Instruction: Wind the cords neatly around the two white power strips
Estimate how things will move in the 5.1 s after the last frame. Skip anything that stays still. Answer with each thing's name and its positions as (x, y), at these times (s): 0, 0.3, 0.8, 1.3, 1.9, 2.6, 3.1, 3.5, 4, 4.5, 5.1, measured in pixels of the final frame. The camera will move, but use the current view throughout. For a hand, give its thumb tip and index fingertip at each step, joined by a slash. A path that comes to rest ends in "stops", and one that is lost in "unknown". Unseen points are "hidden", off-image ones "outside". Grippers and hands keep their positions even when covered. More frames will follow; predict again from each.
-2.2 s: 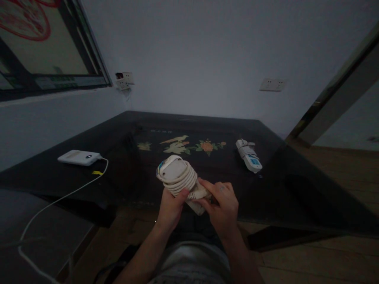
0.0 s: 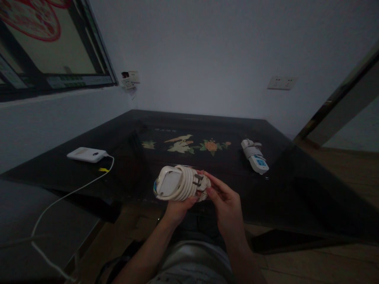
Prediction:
white power strip with coiled cream cord: (181, 183) (182, 180) (187, 180) (190, 177) (220, 169) (228, 171) (228, 169) (229, 169) (229, 169) (234, 168) (238, 169)
left hand: (198, 196)/(192, 171) (192, 188)/(190, 171) (193, 183)/(190, 173) (193, 176)/(189, 166) (213, 175)/(201, 153) (227, 165)/(228, 162) (229, 164)/(228, 160) (223, 159)/(224, 159) (230, 170)/(226, 159) (226, 171)/(224, 154) (228, 172)/(228, 163)
right hand: (205, 186)/(204, 173) (201, 184)/(201, 171) (202, 190)/(204, 175) (202, 190)/(207, 171) (225, 183)/(226, 170) (234, 183)/(234, 171) (231, 182)/(236, 170) (235, 181)/(238, 169) (233, 181)/(238, 169) (239, 181)/(241, 169) (241, 183)/(242, 172)

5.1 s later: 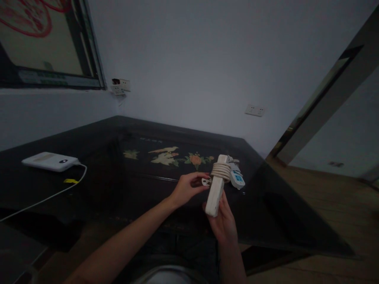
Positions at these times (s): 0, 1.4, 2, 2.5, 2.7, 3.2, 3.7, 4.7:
white power strip with coiled cream cord: (217, 185) (216, 187) (220, 187) (217, 190) (215, 191) (214, 191) (214, 196) (214, 195)
left hand: (209, 188)/(209, 179) (208, 187)/(205, 177) (210, 190)/(209, 175) (205, 190)/(203, 170) (203, 184)/(201, 170) (203, 189)/(201, 175) (201, 195)/(202, 180) (202, 196)/(201, 182)
right hand: (220, 198)/(221, 188) (218, 202)/(222, 187) (219, 205)/(226, 188) (209, 208)/(214, 193) (207, 208)/(207, 195) (206, 210)/(214, 191) (223, 207)/(220, 185) (211, 204)/(231, 187)

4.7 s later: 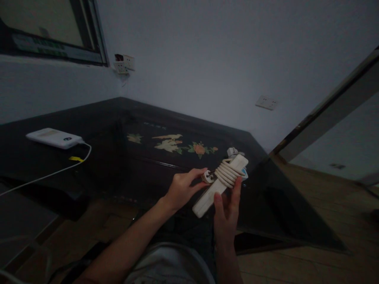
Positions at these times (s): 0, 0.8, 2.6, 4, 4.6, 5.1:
white power strip with coiled cream cord: (220, 185) (219, 183) (214, 176) (221, 173) (223, 161) (223, 159)
left hand: (208, 185)/(208, 171) (207, 184)/(208, 172) (210, 187)/(204, 166) (223, 170)/(219, 163) (224, 157)/(219, 158) (223, 156)/(220, 157)
right hand: (217, 193)/(238, 179) (212, 187)/(217, 176) (201, 194)/(225, 182) (217, 177)/(235, 161) (217, 172)/(228, 157) (220, 170)/(224, 158)

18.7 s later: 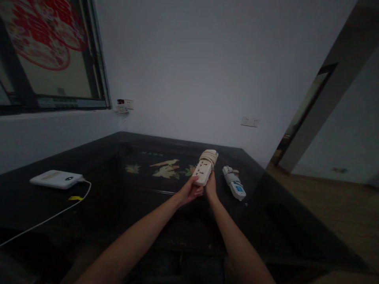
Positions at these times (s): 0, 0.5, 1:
white power strip with coiled cream cord: (205, 167) (204, 166) (191, 163)

